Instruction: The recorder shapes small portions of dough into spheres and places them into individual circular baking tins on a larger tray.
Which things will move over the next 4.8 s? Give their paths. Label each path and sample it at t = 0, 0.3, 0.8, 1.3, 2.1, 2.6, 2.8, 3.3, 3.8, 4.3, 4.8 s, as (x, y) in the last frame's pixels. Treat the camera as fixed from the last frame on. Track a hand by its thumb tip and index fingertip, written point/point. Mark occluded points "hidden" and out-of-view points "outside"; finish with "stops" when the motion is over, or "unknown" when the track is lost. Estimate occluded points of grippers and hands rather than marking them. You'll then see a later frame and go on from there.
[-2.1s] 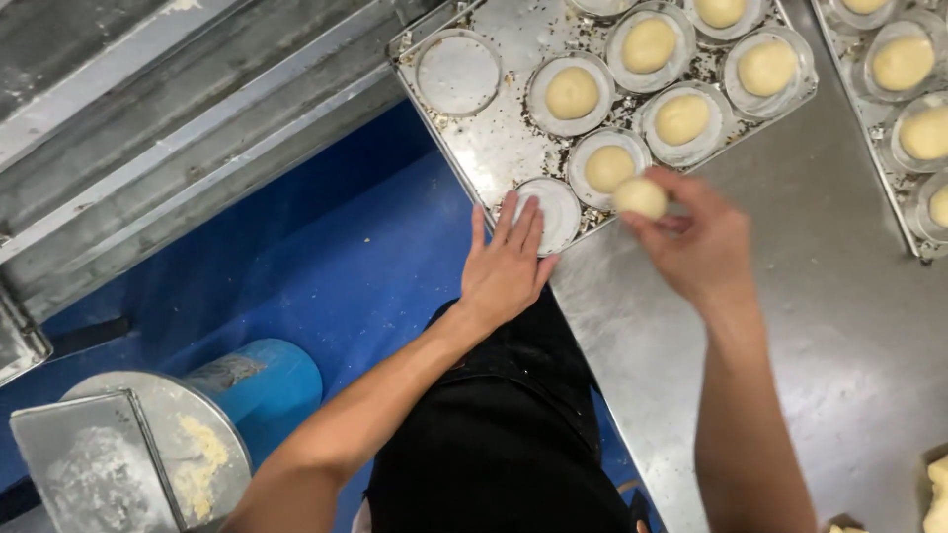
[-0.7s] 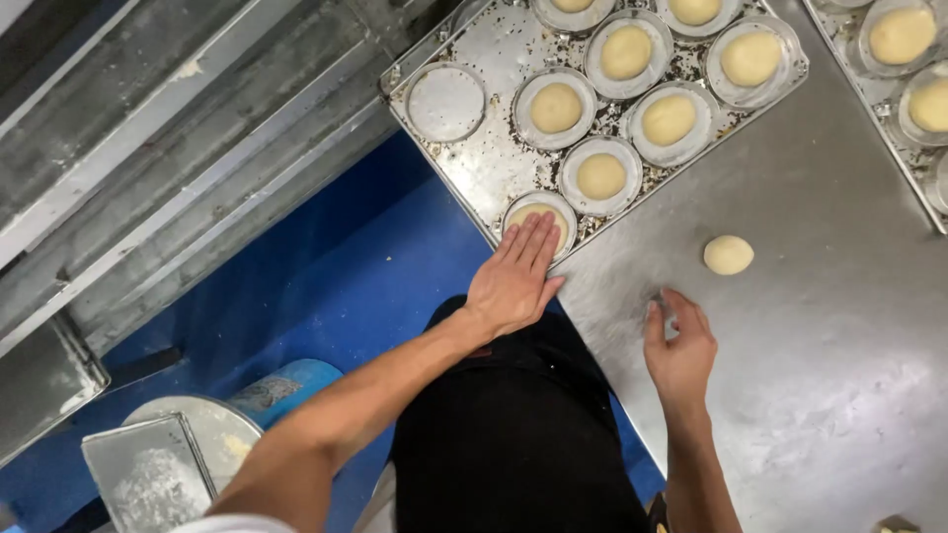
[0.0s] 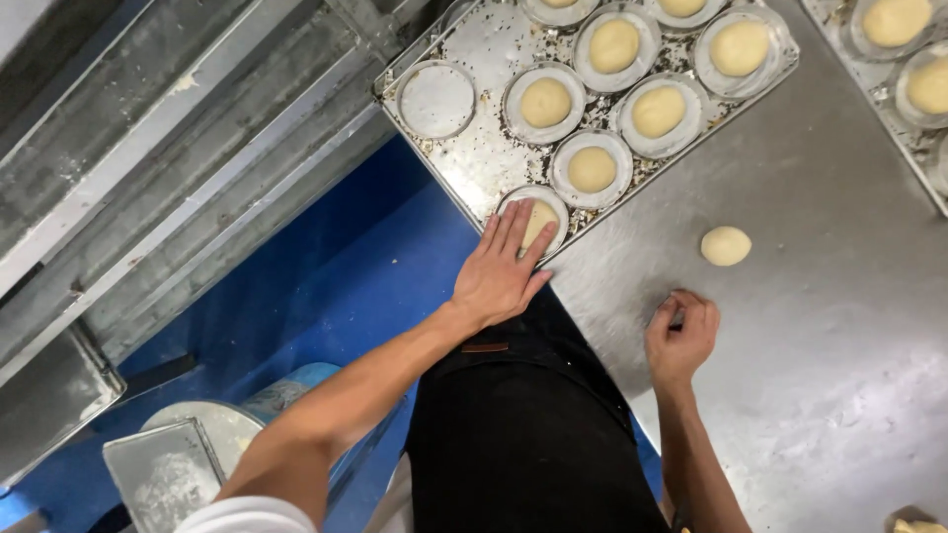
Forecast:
dough ball: (539, 222) (539, 220) (527, 221) (526, 206) stops
left hand: (551, 274)/(554, 222) (549, 277)/(548, 224) (529, 308)/(522, 258) (455, 280)/(430, 240) (564, 276)/(565, 219) (568, 121)/(555, 58) (568, 117)/(555, 59) (642, 52)/outside outside outside outside
right hand: (670, 302)/(674, 296) (674, 291)/(677, 286) (530, 223)/(533, 203) (516, 283)/(529, 293) (579, 332)/(581, 317) (671, 292)/(673, 299) (673, 285)/(673, 292) (673, 275)/(670, 293) (671, 264)/(669, 282) (667, 261)/(664, 280) (667, 253)/(664, 273)

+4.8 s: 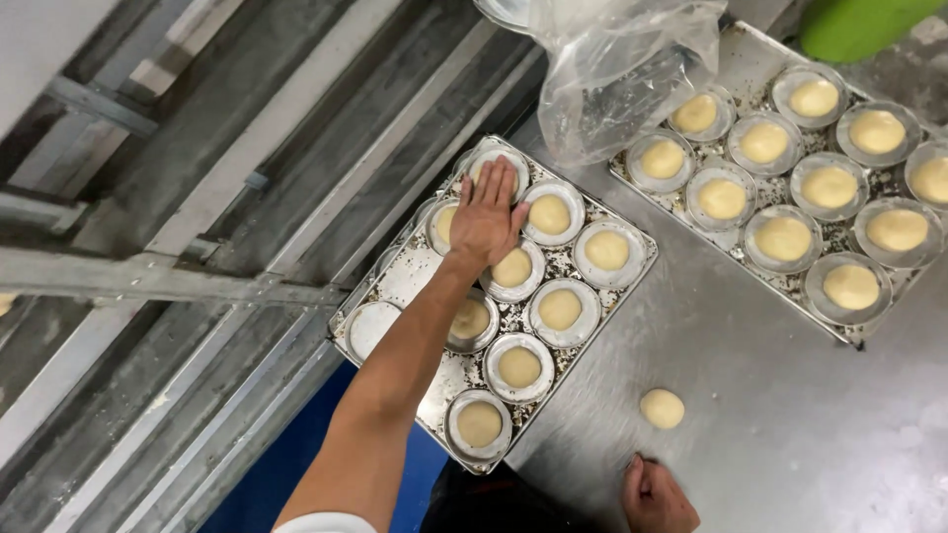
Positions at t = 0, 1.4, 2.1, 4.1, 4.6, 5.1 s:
left hand: (525, 202)/(507, 163) (579, 327)/(586, 297) (606, 360)/(585, 302) unknown
right hand: (636, 457)/(637, 480) (643, 475)/(644, 497) (645, 471)/(646, 490) (645, 501)/(647, 500) (661, 531)/(663, 524) outside

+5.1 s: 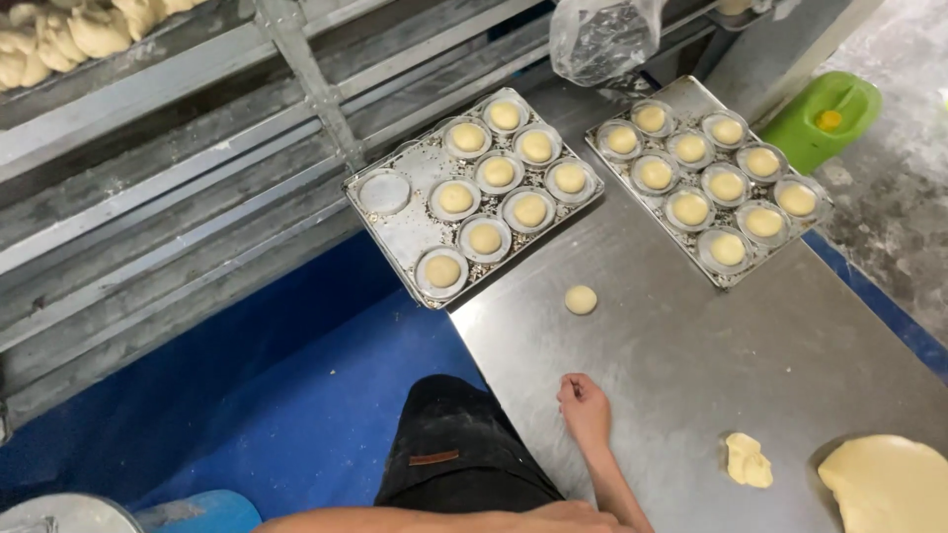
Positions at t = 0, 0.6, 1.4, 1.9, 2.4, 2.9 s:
dough ball: (441, 271) (441, 271) (466, 252) (471, 256) (542, 315) hidden
baking tray with dough-filled tins: (474, 195) (474, 195) (484, 179) (488, 184) (578, 220) hidden
baking tray with empty tins: hidden hidden (407, 131) (407, 131) (407, 131) (453, 179)
left hand: outside (512, 393)/(510, 373) (419, 241)/(430, 234) (433, 235)/(441, 230) (408, 252)/(416, 253) (388, 251)/(393, 257)
right hand: (565, 382)/(561, 383) (539, 277)/(539, 276) (549, 230)/(543, 226) (557, 221)/(537, 220) (623, 263)/(624, 249) unknown

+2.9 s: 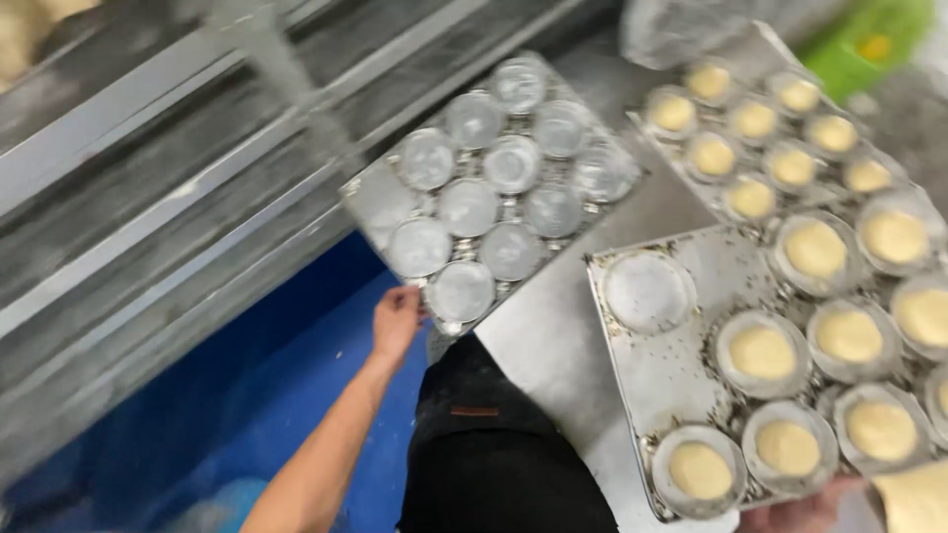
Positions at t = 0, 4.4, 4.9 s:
baking tray with empty tins: (492, 195) (523, 222) (511, 217)
left hand: (416, 290)/(419, 293) (450, 319)/(455, 308) (438, 314)/(441, 300)

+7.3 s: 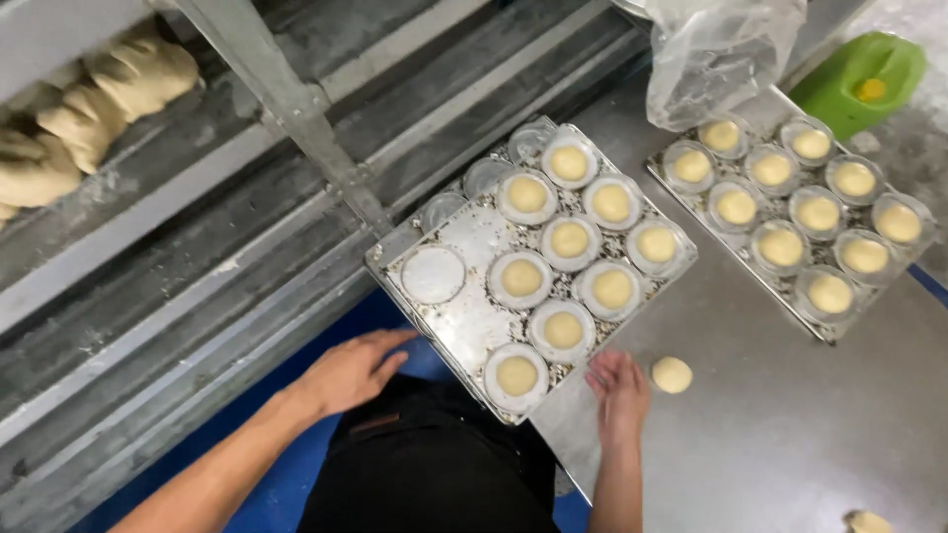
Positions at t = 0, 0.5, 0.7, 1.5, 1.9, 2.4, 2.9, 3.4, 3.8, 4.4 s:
dough ball: (671, 375) (671, 375) (671, 375) (671, 375) (671, 375) (671, 375) (660, 369) (733, 464) (722, 450) (693, 448)
left hand: (401, 355)/(412, 331) (389, 402)/(393, 380) (394, 396)/(395, 375) outside outside outside outside (609, 435)/(605, 396) (604, 427)/(599, 390) (604, 424)/(601, 388)
right hand: (627, 355)/(609, 352) (596, 358)/(596, 359) (591, 363)/(597, 360) (646, 432)/(643, 425) (672, 426)/(669, 417) (666, 426)/(666, 418) (643, 375)/(674, 350) (709, 457)/(733, 448) (704, 435)/(721, 433) (685, 430)/(696, 422)

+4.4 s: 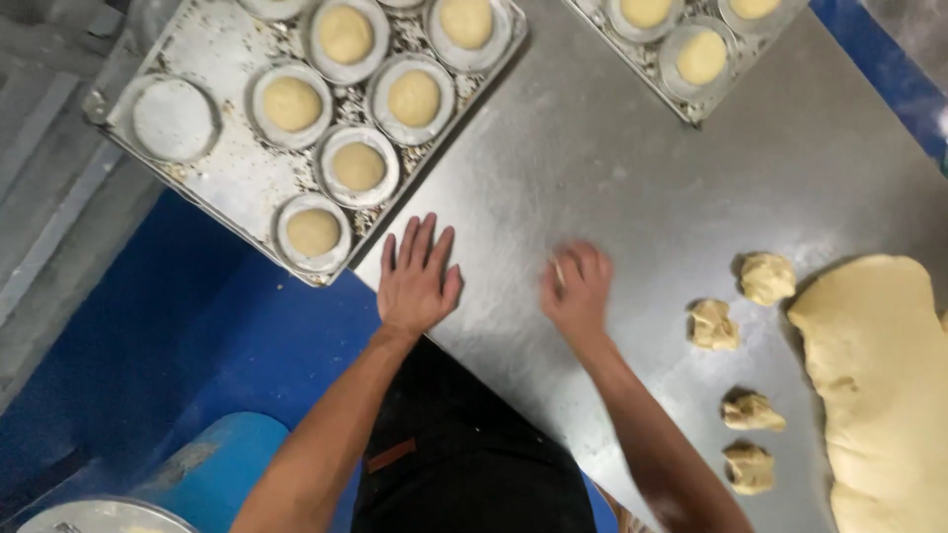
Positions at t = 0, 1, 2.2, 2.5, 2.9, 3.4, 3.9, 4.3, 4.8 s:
dough ball: (561, 274) (620, 241) (15, 109) (128, 77) (492, 205) (508, 238) (508, 238) (508, 238) hidden
clear plastic bag: outside outside outside outside outside outside outside outside (240, 120)
left hand: (452, 265)/(446, 225) (456, 272)/(453, 231) (168, 349)/(177, 334) (138, 294)/(148, 276) (220, 246)/(234, 229) (178, 248)/(193, 222) (134, 309)/(147, 280) outside (229, 350)/(228, 281)
right hand: (555, 256)/(565, 246) (599, 240)/(610, 236) (99, 134)/(54, 97) (193, 109)/(178, 54) (489, 210)/(513, 180) outside unknown

